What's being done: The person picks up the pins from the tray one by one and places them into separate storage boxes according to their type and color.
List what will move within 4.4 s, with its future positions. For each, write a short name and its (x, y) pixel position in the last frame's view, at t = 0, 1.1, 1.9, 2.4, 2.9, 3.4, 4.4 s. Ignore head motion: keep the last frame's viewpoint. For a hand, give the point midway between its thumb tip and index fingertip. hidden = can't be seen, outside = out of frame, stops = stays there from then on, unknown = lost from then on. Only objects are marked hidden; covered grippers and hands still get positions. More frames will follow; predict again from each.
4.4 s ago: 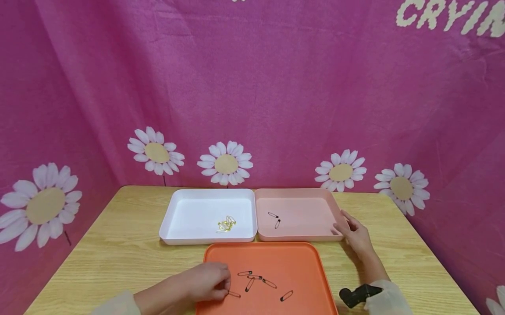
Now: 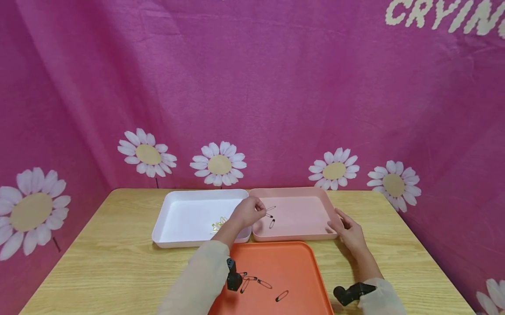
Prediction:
black safety pin: (271, 208) (265, 219) stops
left hand: (267, 210) (264, 208) (255, 214) (247, 218) (242, 229) (234, 246) (240, 271)

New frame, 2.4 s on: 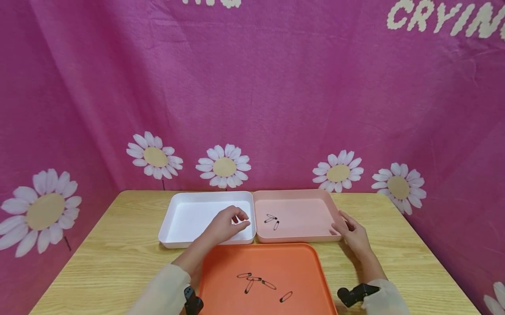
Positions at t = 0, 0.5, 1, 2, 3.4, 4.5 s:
black safety pin: (245, 275) (245, 275) (245, 275) (245, 275) (246, 262) (255, 229)
left hand: (252, 219) (247, 229) (239, 247) (244, 271) (245, 258) (252, 228)

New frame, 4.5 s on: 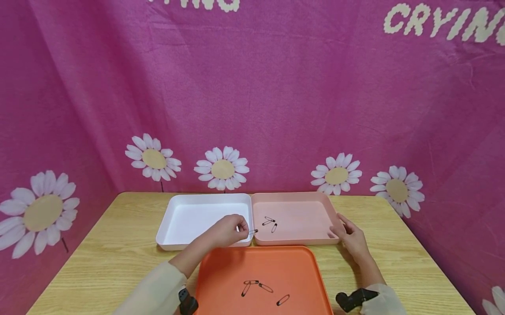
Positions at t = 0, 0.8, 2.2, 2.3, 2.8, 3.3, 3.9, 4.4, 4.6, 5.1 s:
black safety pin: (252, 231) (262, 218) (277, 215) (278, 215) (280, 218) (276, 226) stops
left hand: (249, 230) (258, 217) (275, 216) (276, 216) (278, 216) (277, 213) (277, 221) (269, 237) (265, 244) (252, 277)

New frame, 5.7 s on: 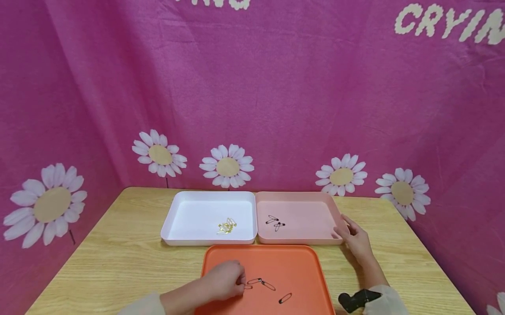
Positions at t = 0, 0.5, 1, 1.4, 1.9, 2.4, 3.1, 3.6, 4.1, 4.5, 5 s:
black safety pin: (247, 286) (247, 280) (252, 252) (258, 239) (264, 230) (272, 221) (280, 214) (280, 213) (279, 213) (278, 217) (277, 219)
left hand: (245, 282) (244, 276) (250, 248) (255, 238) (263, 229) (270, 220) (279, 213) (279, 213) (278, 213) (279, 212) (283, 210)

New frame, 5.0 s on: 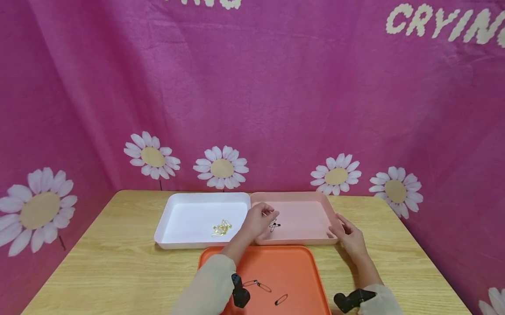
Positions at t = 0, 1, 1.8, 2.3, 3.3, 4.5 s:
left hand: (278, 210) (269, 219) (261, 239) (259, 254) (250, 278) (247, 281)

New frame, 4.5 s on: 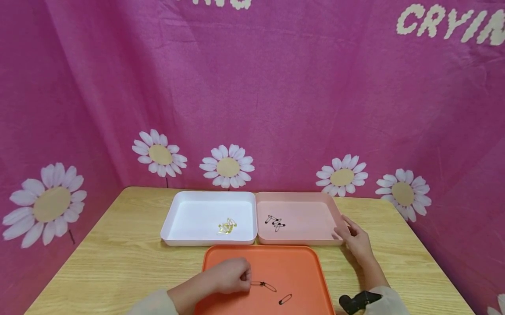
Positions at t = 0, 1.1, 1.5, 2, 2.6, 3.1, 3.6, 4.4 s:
black safety pin: (257, 283) (252, 266) (254, 256) (260, 247) (261, 237) (262, 231) (268, 223) (270, 218)
left hand: (251, 280) (248, 265) (249, 255) (254, 246) (256, 238) (257, 231) (263, 225) (266, 220)

